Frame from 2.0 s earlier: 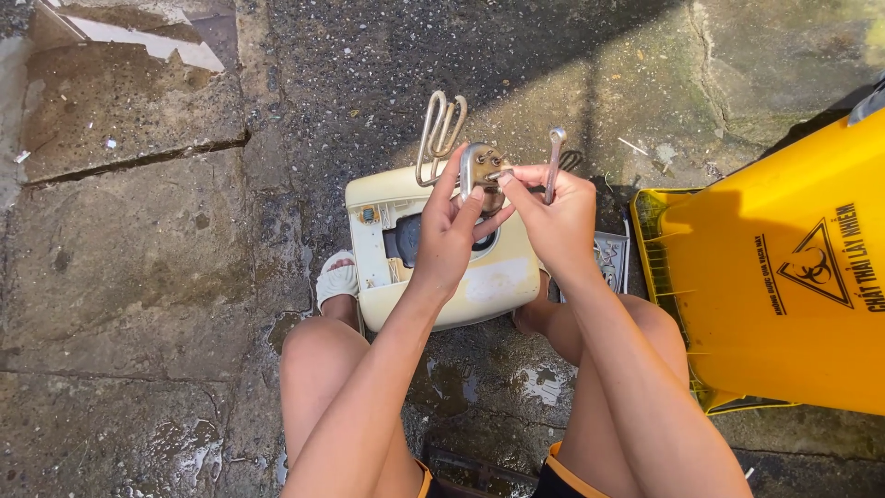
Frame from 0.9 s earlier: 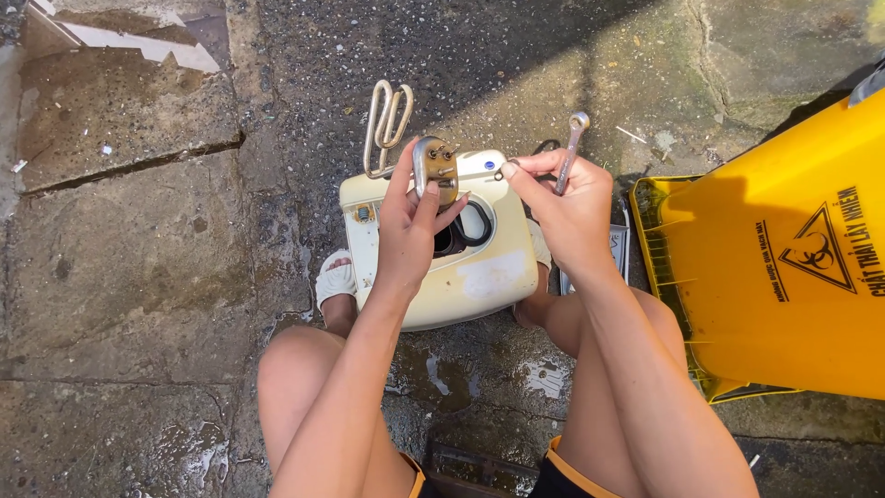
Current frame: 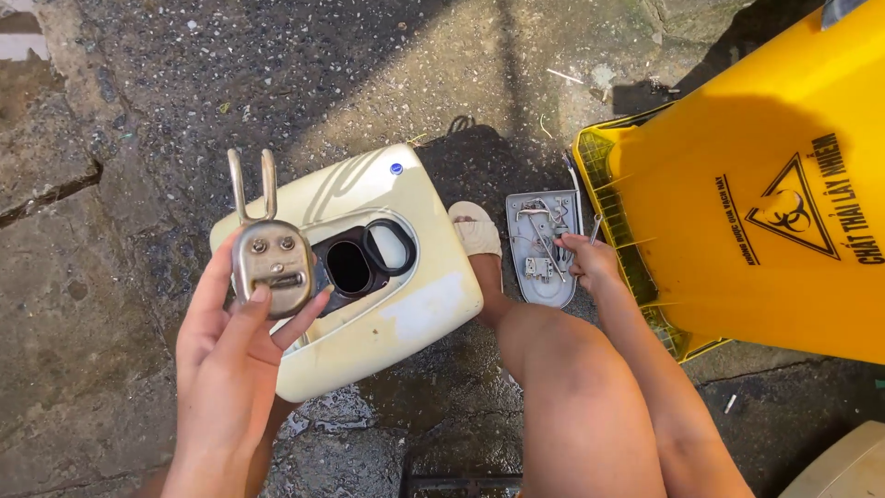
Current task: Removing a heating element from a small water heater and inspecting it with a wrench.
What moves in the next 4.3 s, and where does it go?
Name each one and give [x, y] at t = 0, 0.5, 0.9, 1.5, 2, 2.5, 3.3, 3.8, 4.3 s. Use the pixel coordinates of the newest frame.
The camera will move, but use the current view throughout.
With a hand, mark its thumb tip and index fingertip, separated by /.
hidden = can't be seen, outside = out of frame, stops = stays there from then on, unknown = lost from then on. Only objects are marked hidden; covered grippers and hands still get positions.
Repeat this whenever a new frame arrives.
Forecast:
metal heating element with coiled tube and oval flange: [268, 242] [279, 235] [290, 237] [205, 238] [151, 252] [247, 254] [206, 290] [167, 328] [158, 321]
silver ring wrench: [595, 231] [569, 206] [568, 213] [512, 130] [350, 265] [339, 227] [405, 187] [393, 250] [386, 310]
left hand: [263, 293]/[245, 234] [269, 285]/[249, 231] [271, 281]/[265, 227] [234, 347]/[218, 272] [214, 343]/[169, 283] [215, 324]/[203, 245] [136, 305]/[169, 269] [103, 341]/[131, 322] [86, 330]/[122, 303]
right hand: [565, 235]/[563, 237] [547, 208]/[549, 216] [547, 218]/[547, 221] [455, 167]/[433, 169] [284, 319]/[284, 236] [275, 284]/[269, 244] [369, 212]/[355, 214] [400, 269]/[393, 254] [381, 330]/[376, 322]

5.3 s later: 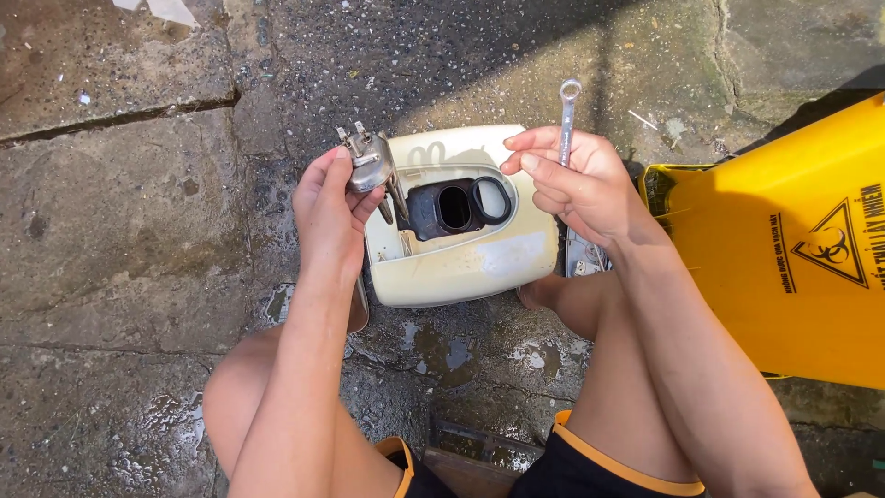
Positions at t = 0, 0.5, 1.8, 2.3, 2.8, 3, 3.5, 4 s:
metal heating element with coiled tube and oval flange: [375, 172] [374, 171] [459, 163] [531, 132] [552, 124] [545, 127] [529, 162] [522, 101]
silver ring wrench: [566, 130] [528, 246] [545, 109] [627, 83] [653, 70] [650, 78] [622, 106] [598, 57]
left hand: [343, 153]/[350, 153] [347, 156]/[356, 152] [360, 153]/[396, 139] [425, 224]/[423, 222] [412, 228]/[421, 220] [422, 204]/[423, 204] [403, 197]/[391, 196] [395, 131]/[397, 124]
right hand: [521, 164]/[510, 143] [535, 280]/[509, 276] [521, 119]/[508, 147] [602, 87]/[589, 109] [623, 77]/[601, 93] [622, 86]/[601, 99] [594, 118]/[588, 136] [582, 65]/[549, 84]

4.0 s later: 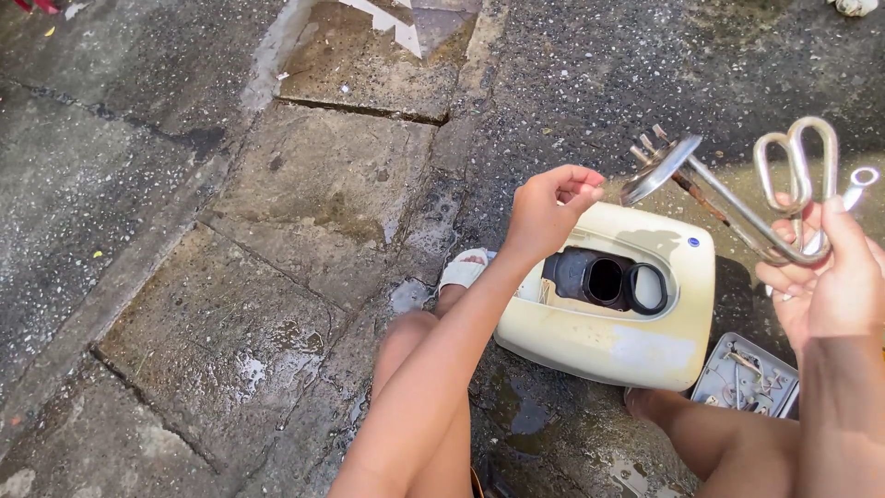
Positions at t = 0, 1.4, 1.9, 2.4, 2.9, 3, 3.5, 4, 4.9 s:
metal heating element with coiled tube and oval flange: [740, 208] [808, 170] [789, 171] [776, 181] [744, 171] [733, 175] [732, 167] [633, 205] [616, 208]
silver ring wrench: [853, 194] outside [860, 200] [853, 200] [808, 196] [809, 195] [825, 191] [732, 206] [724, 218]
left hand: [598, 191]/[601, 185] [611, 186]/[608, 183] [616, 186]/[614, 184] [613, 187]/[608, 177] [618, 173]/[621, 181] [621, 174]/[623, 176] [489, 169]/[492, 162] [623, 184]/[626, 175] [617, 174]/[649, 168]
right hand: [829, 196]/[778, 201] [874, 207]/[834, 216] [848, 207]/[815, 222] [842, 205]/[809, 228] [796, 206]/[752, 208] [802, 204]/[761, 221] [809, 199]/[776, 222] [692, 214]/[693, 206] [727, 223]/[713, 206]

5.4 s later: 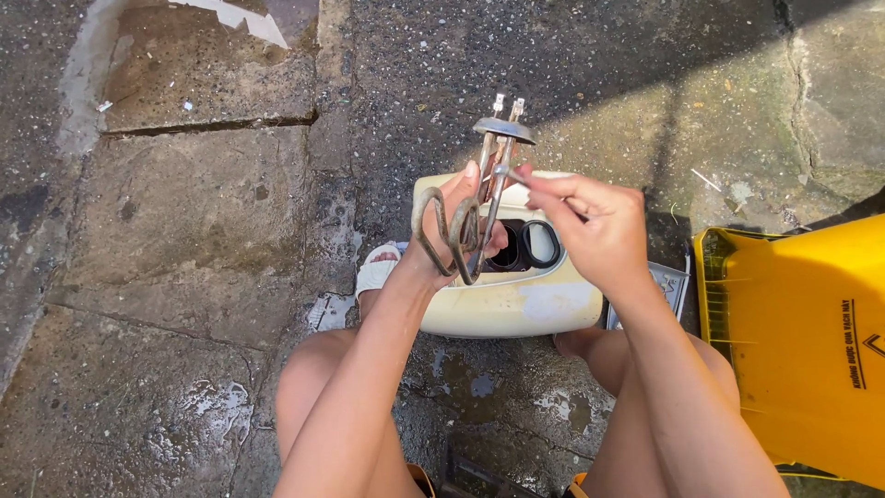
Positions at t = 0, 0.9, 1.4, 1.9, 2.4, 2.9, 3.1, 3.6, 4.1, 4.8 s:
metal heating element with coiled tube and oval flange: [481, 196] [477, 202] [486, 210] [486, 209] [457, 220] [461, 222] [460, 219] [450, 200] [437, 195] [412, 187]
silver ring wrench: [532, 184] [492, 211] [501, 183] [523, 174] [487, 210] [477, 228] [480, 213] [469, 243] [458, 247] [464, 232]
left hand: [477, 166]/[504, 156] [468, 166]/[498, 172] [451, 172]/[500, 181] [454, 173]/[502, 183] [468, 180]/[504, 177] [472, 178]/[515, 172] [475, 179]/[515, 180] [455, 161]/[477, 141] [444, 148]/[466, 127] [402, 149]/[410, 133]
right hand: [532, 194]/[524, 182] [513, 219]/[504, 226] [513, 193]/[502, 202] [526, 182]/[521, 184] [496, 218]/[500, 230] [495, 235]/[493, 242] [492, 223]/[491, 229] [479, 250]/[476, 247] [471, 261]/[468, 265] [479, 252]/[474, 248]

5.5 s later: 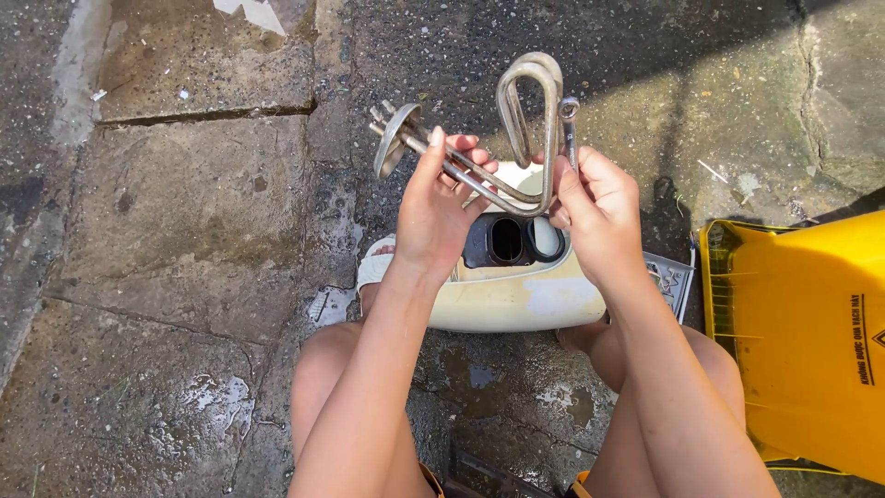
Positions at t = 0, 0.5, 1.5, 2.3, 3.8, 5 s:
metal heating element with coiled tube and oval flange: [487, 169] [508, 177] [456, 171] [505, 231] [491, 234] [484, 225]
silver ring wrench: [570, 136] [563, 129] [543, 191] [552, 139] [561, 200] [565, 199]
left hand: [439, 135]/[473, 140] [467, 182]/[507, 176] [467, 157]/[463, 109] [516, 235]/[542, 227] [494, 219]/[516, 245] [499, 219]/[519, 229]
right hand: [560, 159]/[537, 162] [569, 150]/[554, 177] [550, 171]/[533, 193] [565, 160]/[542, 158] [558, 206]/[558, 207] [557, 202]/[563, 204]

